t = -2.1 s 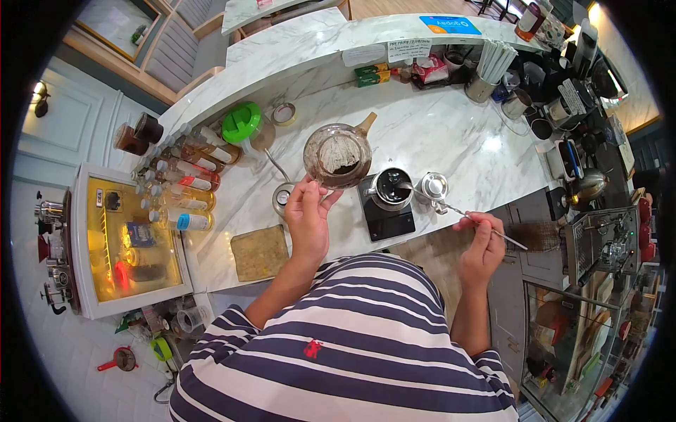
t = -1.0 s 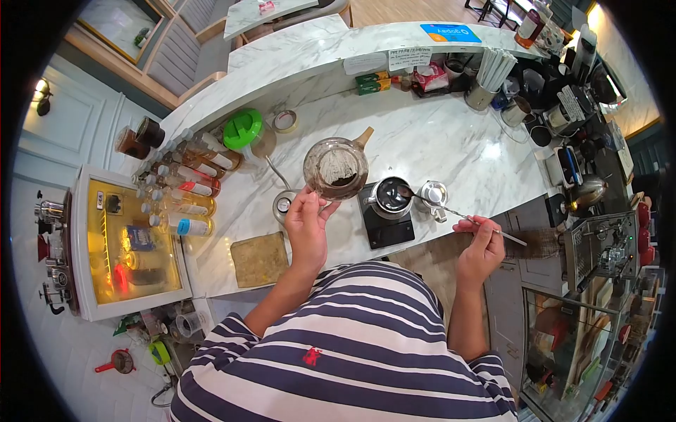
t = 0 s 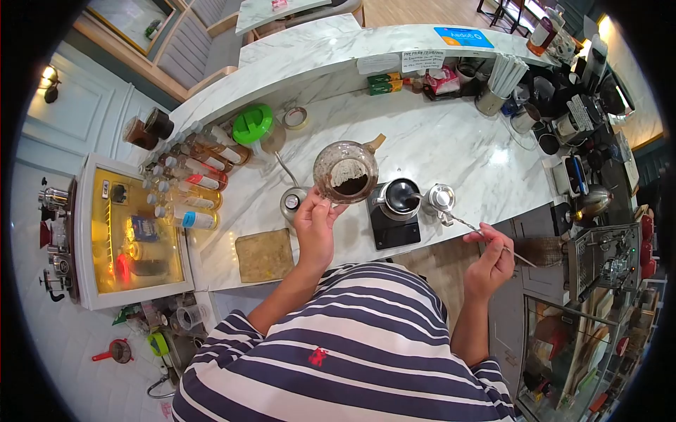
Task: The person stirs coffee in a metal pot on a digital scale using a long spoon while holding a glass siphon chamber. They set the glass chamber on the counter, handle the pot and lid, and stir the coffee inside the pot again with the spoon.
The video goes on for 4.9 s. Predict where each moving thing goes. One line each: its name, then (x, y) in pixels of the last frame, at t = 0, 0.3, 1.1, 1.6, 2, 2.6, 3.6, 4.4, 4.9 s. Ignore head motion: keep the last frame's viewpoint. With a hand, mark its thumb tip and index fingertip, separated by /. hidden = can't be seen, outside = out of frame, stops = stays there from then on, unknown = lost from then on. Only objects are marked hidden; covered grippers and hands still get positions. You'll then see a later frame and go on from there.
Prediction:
glass teapot with coffee grounds: (345, 171) (350, 172) (355, 169) (361, 170) (381, 181) (384, 183) (395, 196) (365, 178) (343, 170)
long metal bar spoon: (467, 225) (477, 226) (470, 238) (493, 240) (464, 257) (460, 252) (477, 257) (477, 224) (462, 218)
left hand: (323, 201)/(328, 210) (326, 200)/(333, 207) (338, 205)/(338, 213) (341, 205)/(343, 211) (354, 216)/(355, 220) (356, 224)/(357, 219) (364, 234)/(358, 225) (342, 204)/(340, 208) (319, 192)/(325, 196)
right hand: (499, 238)/(485, 231) (506, 241)/(495, 232) (490, 254)/(480, 242) (537, 271)/(522, 255) (478, 292)/(478, 266) (460, 267)/(461, 250) (505, 276)/(488, 259) (524, 242)/(506, 235) (496, 227)/(482, 225)

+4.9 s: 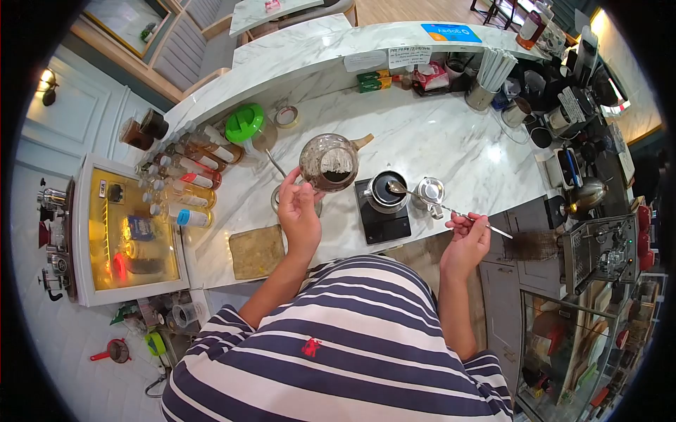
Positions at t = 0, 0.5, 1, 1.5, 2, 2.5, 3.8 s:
glass teapot with coffee grounds: (328, 162) (331, 164) (331, 165) (331, 166) (342, 149) (357, 146) (357, 150)
long metal bar spoon: (449, 209) (447, 207) (446, 208) (445, 209) (433, 215) (429, 216) (427, 208)
left hand: (305, 184)/(311, 189) (304, 186)/(311, 186) (304, 188)/(311, 188) (304, 188)/(312, 189) (316, 158)/(325, 164) (339, 145)/(342, 153) (365, 194)/(361, 191)
right hand: (484, 217)/(470, 215) (480, 212)/(465, 209) (479, 213)/(464, 211) (477, 213)/(462, 211) (445, 224)/(436, 219) (432, 222)/(426, 222) (433, 212)/(429, 211)

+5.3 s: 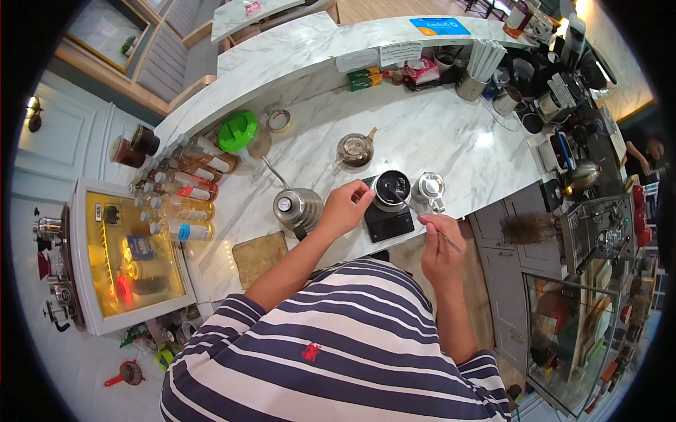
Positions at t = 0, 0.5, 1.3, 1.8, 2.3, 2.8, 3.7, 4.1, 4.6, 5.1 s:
long metal bar spoon: (424, 218) (420, 226) (413, 232) (415, 229) (420, 225) (420, 228) (410, 228) (409, 229) (417, 229) (417, 232)
right hand: (430, 222)/(425, 220) (422, 231)/(418, 225) (420, 239)/(414, 232) (422, 237)/(416, 230) (427, 235)/(424, 228) (426, 237)/(423, 232) (413, 234)/(411, 229) (414, 235)/(408, 232) (423, 238)/(418, 233) (424, 239)/(419, 234)

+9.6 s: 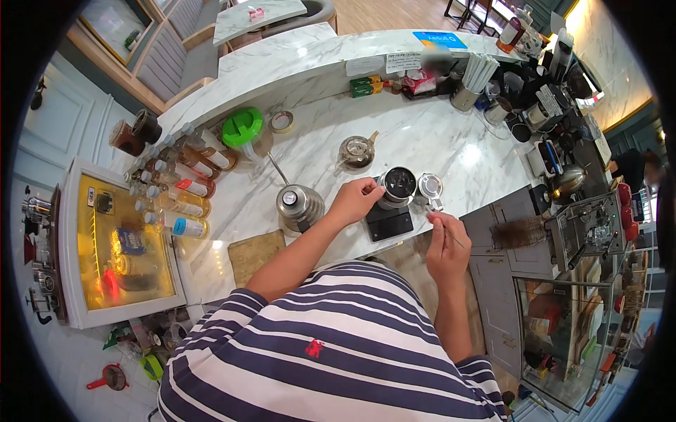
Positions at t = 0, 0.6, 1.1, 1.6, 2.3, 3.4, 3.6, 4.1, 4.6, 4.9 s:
long metal bar spoon: (430, 214) (432, 211) (429, 214) (426, 211) (427, 216) (446, 193) (450, 187) stops
right hand: (436, 221)/(432, 217) (438, 218)/(435, 213) (434, 220)/(431, 216) (430, 217)/(426, 215) (432, 222)/(427, 218) (453, 196)/(449, 195) (457, 189)/(455, 188) (459, 185)/(458, 185) stops

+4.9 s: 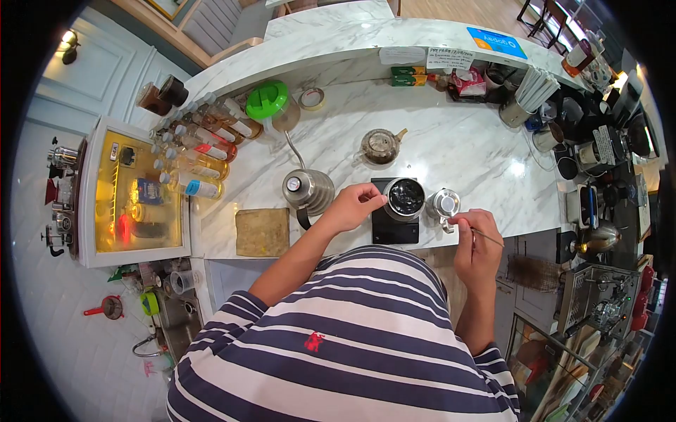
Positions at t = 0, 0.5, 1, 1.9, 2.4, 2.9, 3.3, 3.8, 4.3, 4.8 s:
long metal bar spoon: (450, 218) (449, 218) (457, 211) (452, 218) (447, 215) (448, 218) (447, 220) (443, 219) (461, 223) (481, 227)
left hand: (384, 200)/(380, 205) (384, 200)/(379, 205) (384, 199)/(379, 204) (384, 199)/(379, 204) (385, 199)/(380, 203) (384, 199)/(379, 205) (384, 199)/(379, 204) (385, 199)/(379, 203) (385, 199)/(380, 203) (372, 190)/(372, 192)
right hand: (458, 220)/(456, 220) (458, 220)/(453, 221) (469, 215)/(461, 217) (464, 219)/(458, 221) (458, 218)/(453, 220) (456, 220)/(455, 219) (455, 224)/(454, 222) (448, 224)/(447, 222) (471, 228)/(467, 228) (507, 238)/(493, 232)

